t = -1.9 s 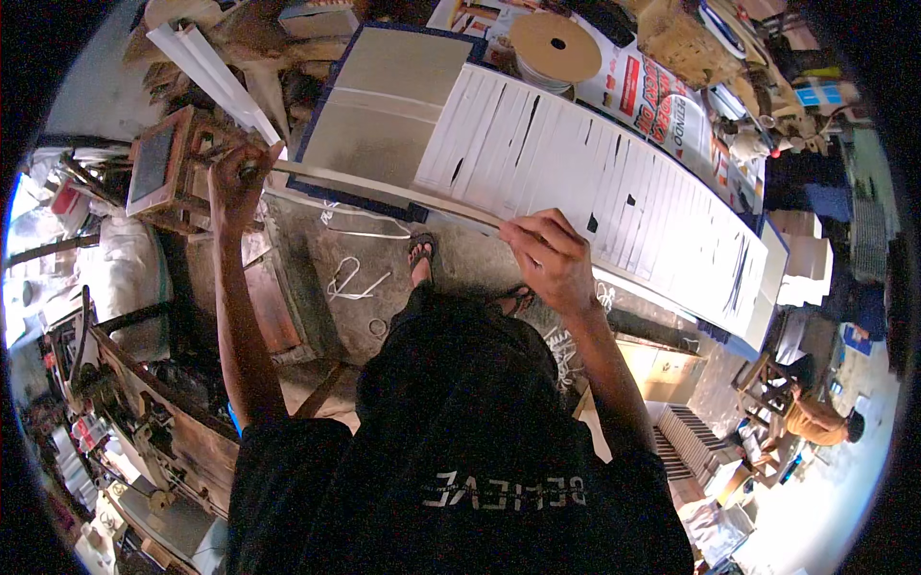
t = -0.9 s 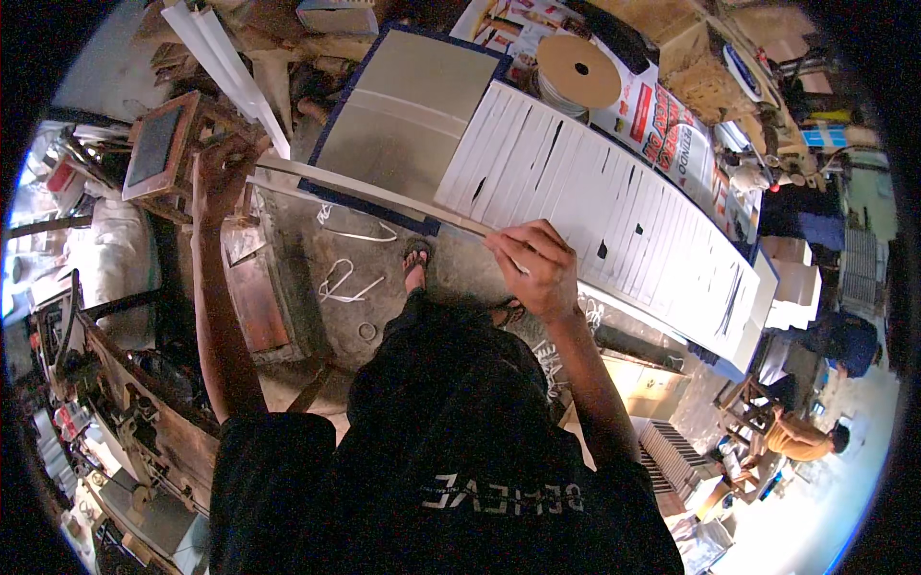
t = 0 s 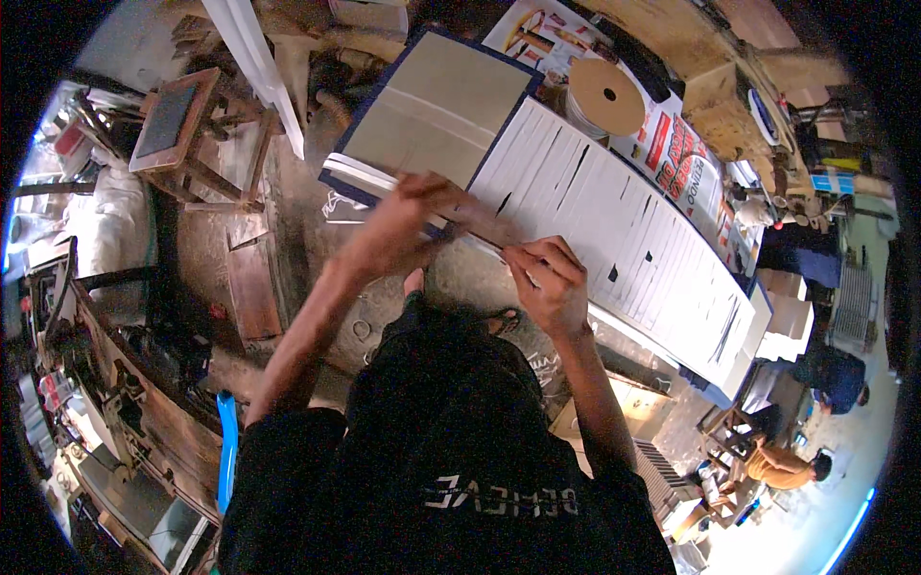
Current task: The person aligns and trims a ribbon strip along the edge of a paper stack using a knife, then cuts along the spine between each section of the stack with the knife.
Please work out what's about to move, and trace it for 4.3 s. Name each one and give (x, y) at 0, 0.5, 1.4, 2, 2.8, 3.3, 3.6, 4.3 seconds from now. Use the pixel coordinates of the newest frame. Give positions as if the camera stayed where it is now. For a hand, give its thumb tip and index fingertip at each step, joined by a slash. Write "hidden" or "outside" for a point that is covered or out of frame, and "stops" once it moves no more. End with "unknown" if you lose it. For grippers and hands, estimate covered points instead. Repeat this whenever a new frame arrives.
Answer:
long cream ribbon strip: (377, 178) (372, 173) (357, 174) (354, 179) (339, 175) (336, 175) (350, 176) (346, 176)
left hand: (453, 233)/(471, 204) (457, 226)/(466, 210) (440, 217)/(441, 212) (445, 221)/(432, 211) (420, 211)/(415, 194) (424, 214)/(406, 200) (429, 222)/(416, 211) (444, 222)/(447, 218)
right hand: (510, 258)/(511, 252) (510, 257)/(511, 248) (491, 246)/(490, 239) (479, 243)/(478, 234) (696, 280)/(708, 273) (777, 183)/(784, 166) (762, 141)/(767, 118) (485, 284)/(494, 292)

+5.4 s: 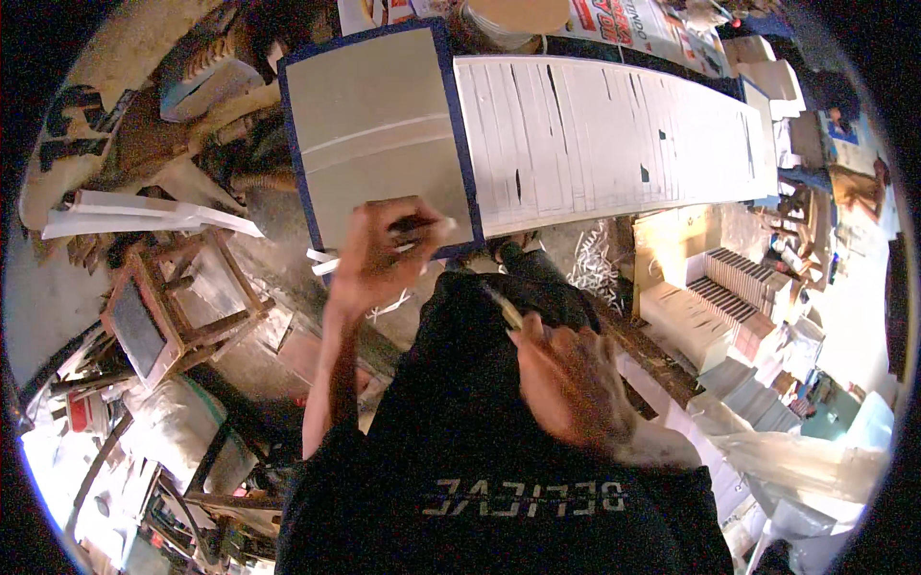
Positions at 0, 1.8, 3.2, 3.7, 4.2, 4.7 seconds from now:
long cream ribbon strip: (328, 264) (244, 280) (478, 62) stops
yellow utility knife: (507, 308) (610, 292) (652, 107) (753, 132) (616, 117) (350, 112)
right hand: (516, 346)/(533, 332) (585, 303)/(573, 292) (633, 114)/(612, 103) unknown

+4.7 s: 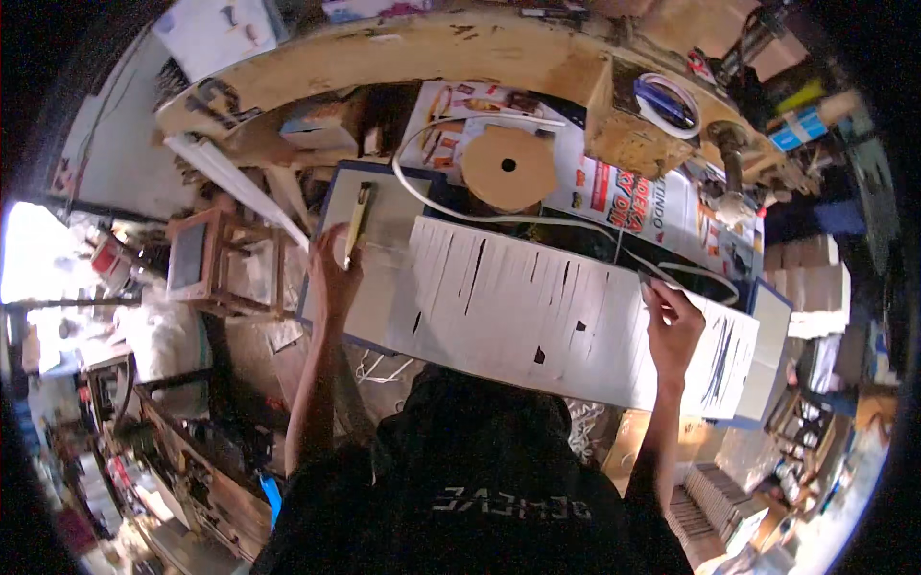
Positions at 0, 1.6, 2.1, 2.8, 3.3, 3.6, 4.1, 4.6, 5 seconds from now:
small flat scraper: (646, 282) (436, 230) (687, 275) (711, 290) (736, 318) (746, 334) (724, 398) (700, 396) (644, 385)
left hand: (357, 253)/(347, 233) (402, 290)/(390, 256) (377, 292)/(364, 260) (361, 285)/(351, 262) (354, 265)/(338, 246) (667, 306)/(696, 279) (723, 349)/(739, 342) (726, 345)/(742, 343) (723, 342)/(744, 336)
right hand: (651, 285)/(653, 276) (427, 252)/(437, 225) (678, 290)/(687, 267) (709, 307)/(715, 289) (738, 328)/(744, 328) (750, 332)/(742, 334) (720, 414)/(727, 406) (687, 417)/(701, 401) (622, 414)/(648, 391)

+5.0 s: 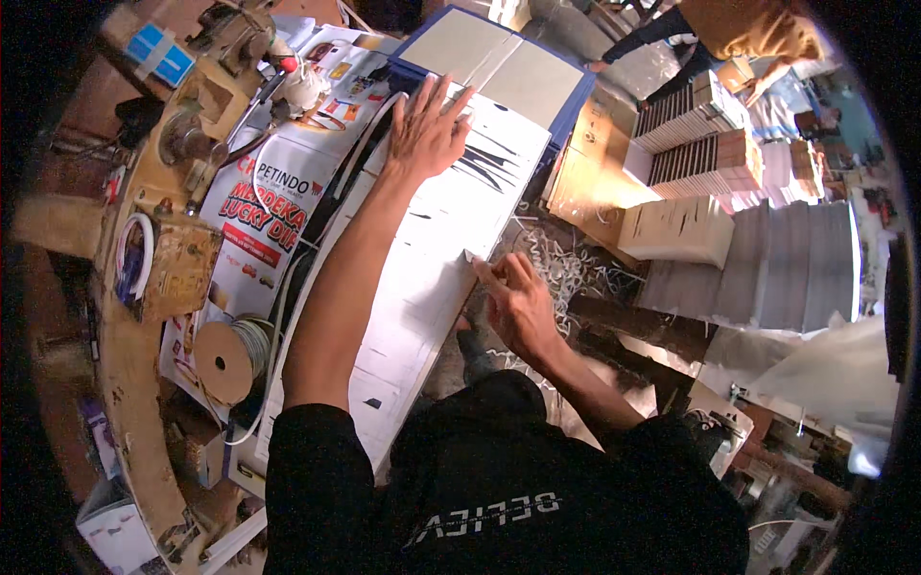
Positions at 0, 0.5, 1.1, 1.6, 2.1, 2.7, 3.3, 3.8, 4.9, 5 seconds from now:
yellow utility knife: (250, 471) (250, 471) (250, 471) (250, 471) (250, 471) (276, 467) (259, 480) (327, 504) (370, 530) (377, 539)
small flat scraper: (471, 257) (423, 344) (363, 470) (286, 426) (116, 190) hidden hidden hidden hidden hidden
left hand: (466, 122)/(469, 89) (361, 302)/(352, 263) (311, 400)/(302, 377) (352, 443)/(316, 424) (379, 469)/(357, 453) (299, 463)/(281, 467) (283, 481)/(280, 473) (338, 492)/(317, 483) (327, 469)/(298, 452) (333, 463)/(304, 443)
right hand: (499, 290)/(477, 256) (446, 359)/(423, 347) (380, 486)/(358, 473) (308, 427)/(289, 424) (123, 189)/(116, 187) unknown

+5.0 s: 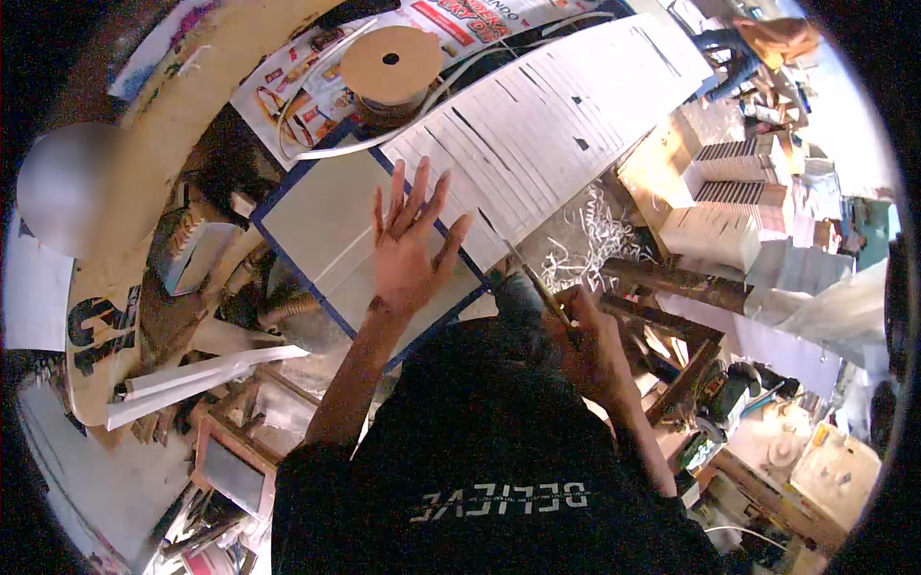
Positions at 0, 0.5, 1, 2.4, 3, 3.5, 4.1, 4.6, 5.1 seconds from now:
yellow utility knife: (545, 295) (508, 280) (611, 265) (718, 60) (714, 57) (719, 74) (725, 68) (713, 74) (717, 102)
left hand: (458, 220)/(444, 175) (459, 222)/(457, 178) (451, 214)/(448, 173) (665, 62)/(661, 37) (665, 62)/(663, 38) (665, 61)/(662, 38) (670, 66)/(662, 36) stops
right hand: (550, 315)/(555, 304) (527, 321)/(510, 271) (579, 282)/(577, 264) (709, 116)/(701, 86) (707, 108)/(700, 87) (726, 132)/(708, 98) (728, 115)/(720, 98) (717, 137)/(705, 97) (722, 146)/(709, 133)

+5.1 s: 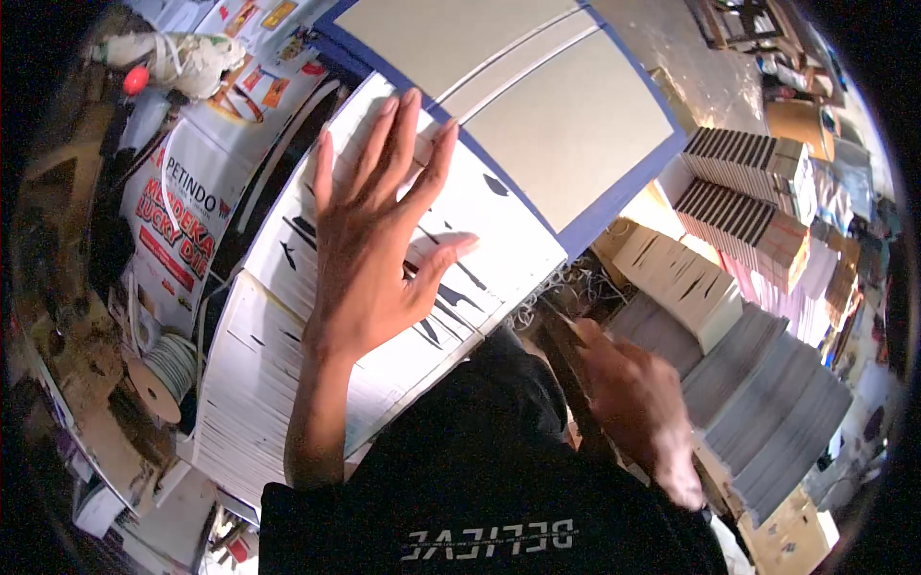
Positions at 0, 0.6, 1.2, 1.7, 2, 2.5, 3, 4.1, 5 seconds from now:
yellow utility knife: (574, 328) (535, 303) (536, 302) (586, 329) (521, 314) (529, 321) (554, 344) (529, 321) (522, 320)
right hand: (596, 359)/(585, 317) (558, 359)/(548, 287) (574, 369)/(552, 293) (590, 365)/(582, 327) (553, 379)/(533, 302) (566, 386)/(544, 311) (568, 385)/(556, 314) (560, 384)/(539, 313) (552, 381)/(531, 310)

